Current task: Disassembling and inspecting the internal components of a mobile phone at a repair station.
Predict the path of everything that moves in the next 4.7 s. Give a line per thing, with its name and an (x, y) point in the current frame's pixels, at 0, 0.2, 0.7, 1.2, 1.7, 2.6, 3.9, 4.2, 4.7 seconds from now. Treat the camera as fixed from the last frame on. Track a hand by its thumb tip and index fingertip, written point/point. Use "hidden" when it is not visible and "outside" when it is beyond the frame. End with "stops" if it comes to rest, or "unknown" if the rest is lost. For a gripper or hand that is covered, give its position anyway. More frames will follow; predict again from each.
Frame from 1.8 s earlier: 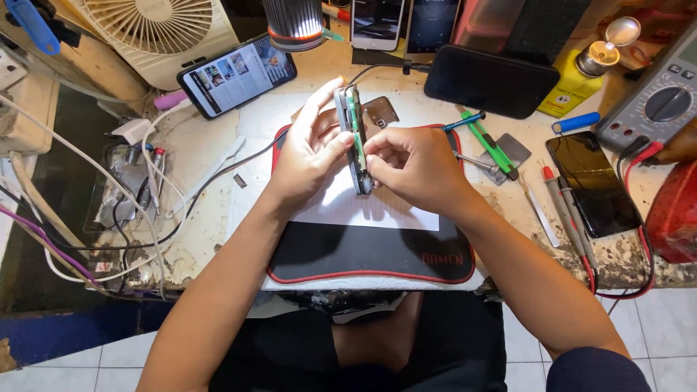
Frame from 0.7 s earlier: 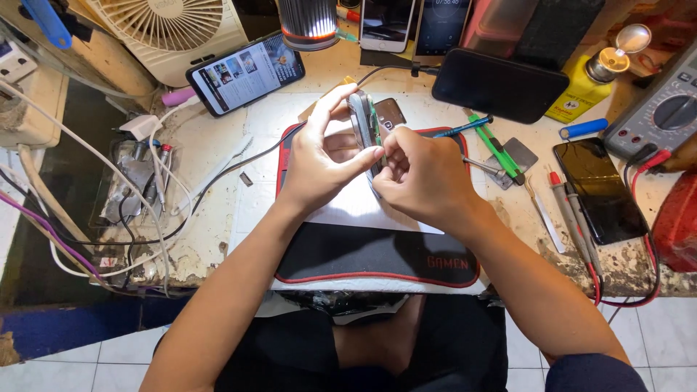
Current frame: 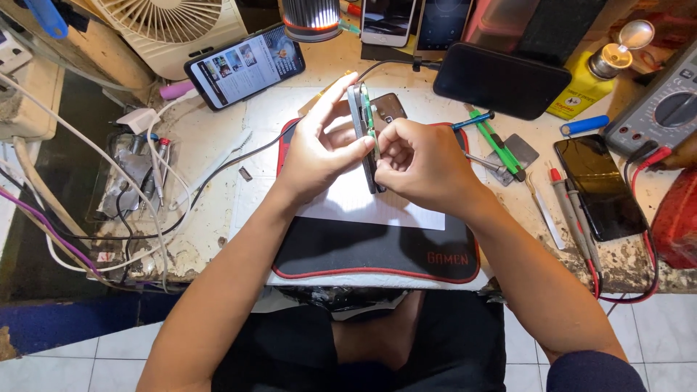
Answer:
gray folding keyboard phone with exposed green circuit board: (366, 135) (366, 135) (366, 134) (359, 124) (358, 117) (316, 119) (319, 120) (335, 128) (330, 122)
left hand: (377, 141)/(356, 73) (372, 139)/(352, 72) (371, 135)/(350, 79) (360, 126)/(331, 69) (332, 119)/(323, 68) (323, 101)/(318, 73) (322, 102)/(319, 79) (349, 121)/(343, 95) (354, 118)/(293, 67)
right hand: (382, 164)/(380, 154) (388, 169)/(385, 159) (389, 157)/(383, 151) (377, 186)/(372, 142) (403, 166)/(377, 113) (437, 95)/(438, 87) (456, 132)/(450, 131) (469, 134)/(463, 125) (370, 179)/(355, 159)

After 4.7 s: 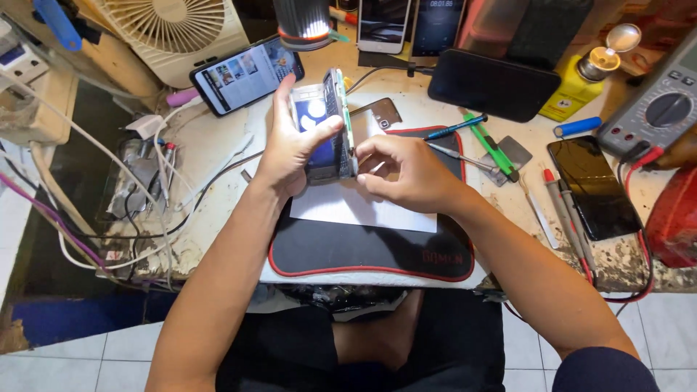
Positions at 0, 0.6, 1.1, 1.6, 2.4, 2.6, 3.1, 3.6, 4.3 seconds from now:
gray folding keyboard phone with exposed green circuit board: (326, 126) (327, 129) (326, 129) (326, 125) (331, 117) (332, 116) (333, 116) stops
left hand: (348, 122)/(291, 75) (346, 134)/(293, 67) (351, 133)/(291, 65) (353, 131)/(287, 64) (359, 155)/(290, 60) (369, 163)/(294, 62) (360, 161)/(300, 60) (359, 152)/(300, 60) (350, 146)/(309, 63)
right hand: (363, 180)/(349, 161) (357, 179)/(350, 158) (360, 175)/(352, 155) (348, 175)/(353, 151) (368, 169)/(360, 144) (369, 172)/(361, 144) (366, 172)/(354, 144) (368, 173)/(357, 151) (375, 163)/(363, 140)

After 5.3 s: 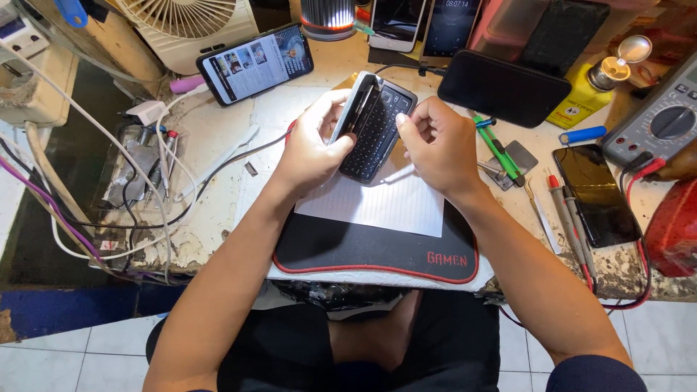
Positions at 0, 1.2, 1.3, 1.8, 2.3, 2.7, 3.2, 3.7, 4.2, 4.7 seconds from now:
gray folding keyboard phone with exposed green circuit board: (372, 126) (376, 128) (374, 126) (365, 122) (334, 107) (338, 113) (338, 116) (340, 117) (351, 123) (358, 128)
left hand: (356, 137)/(362, 87) (351, 144)/(368, 96) (350, 143)/(367, 93) (354, 138)/(359, 95) (336, 115)/(327, 86) (351, 112)/(335, 89) (354, 118)/(335, 93) (362, 126)/(343, 98) (371, 129)/(359, 98) (380, 145)/(363, 87)
right hand: (404, 119)/(406, 128) (406, 119)/(409, 129) (404, 119)/(407, 131) (403, 117)/(402, 118) (380, 155)/(365, 127) (380, 160)/(367, 140) (377, 166)/(368, 149) (372, 171)/(366, 152) (370, 175)/(369, 155) (383, 160)/(376, 165)

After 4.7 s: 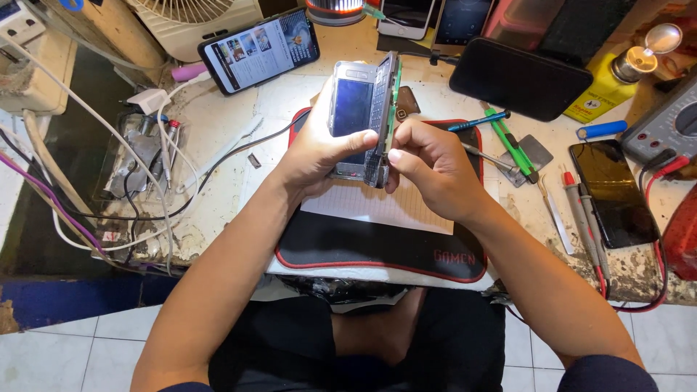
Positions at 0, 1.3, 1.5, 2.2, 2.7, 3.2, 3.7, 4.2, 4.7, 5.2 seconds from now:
gray folding keyboard phone with exposed green circuit board: (365, 121) (371, 128) (371, 128) (375, 134) (376, 133) (375, 133) (375, 133) (374, 132) stops
left hand: (388, 139)/(371, 77) (377, 144)/(371, 79) (376, 144)/(372, 76) (386, 153)/(368, 76) (385, 154)/(366, 75) (385, 151)/(370, 77) (384, 154)/(365, 75) (382, 148)/(373, 76) (392, 148)/(376, 81) (378, 135)/(359, 73)
right hand: (391, 154)/(384, 160) (379, 173)/(390, 172) (385, 170)/(392, 174) (393, 170)/(392, 179) (393, 170)/(394, 178) (392, 169)/(393, 178) (393, 171)/(393, 179) (390, 167)/(391, 176) (390, 177)/(381, 172) (395, 152)/(404, 158)

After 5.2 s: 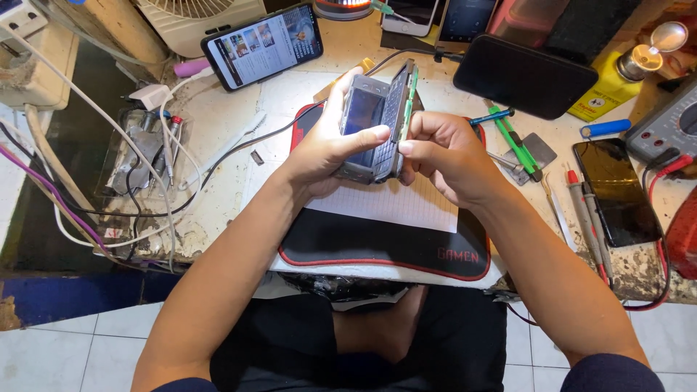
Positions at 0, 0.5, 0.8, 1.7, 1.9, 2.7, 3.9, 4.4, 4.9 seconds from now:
left hand: (385, 131)/(364, 68) (384, 141)/(356, 56) (388, 156)/(356, 46) (393, 147)/(359, 50) (394, 148)/(360, 52) (408, 148)/(356, 53) (398, 142)/(348, 52) (399, 146)/(358, 57) (400, 149)/(371, 63)
right hand: (400, 149)/(409, 154) (398, 162)/(404, 155) (401, 170)/(409, 163) (401, 151)/(403, 162) (405, 150)/(402, 163) (418, 118)/(433, 149) (401, 135)/(407, 139) (399, 138)/(414, 140) (404, 157)/(395, 137)

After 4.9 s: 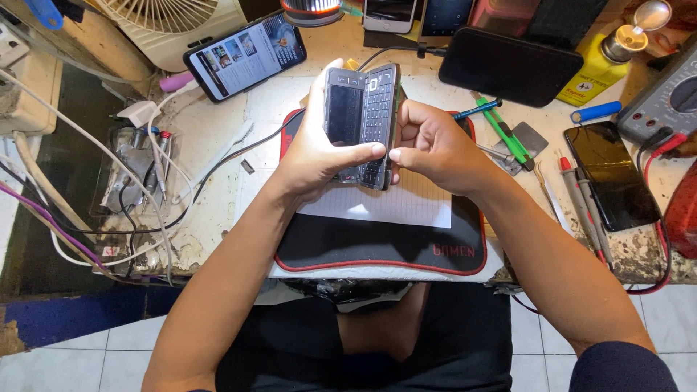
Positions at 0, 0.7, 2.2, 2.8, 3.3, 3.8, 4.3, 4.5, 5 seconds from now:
gray folding keyboard phone with exposed green circuit board: (362, 124) (359, 123) (367, 134) (365, 131) (336, 102) (338, 108) (343, 118) stops
left hand: (382, 150)/(350, 65) (381, 147)/(347, 65) (372, 161)/(367, 72) (371, 160)/(354, 60) (363, 123)/(300, 57) (353, 104)/(333, 88) (360, 111)/(317, 89) stops
right hand: (390, 157)/(380, 137) (387, 154)/(391, 138) (386, 173)/(393, 159) (387, 171)/(389, 160) (385, 150)/(369, 122) (376, 130)/(366, 109) (378, 125)/(372, 104) (373, 131)/(373, 100) (378, 128)/(384, 104)

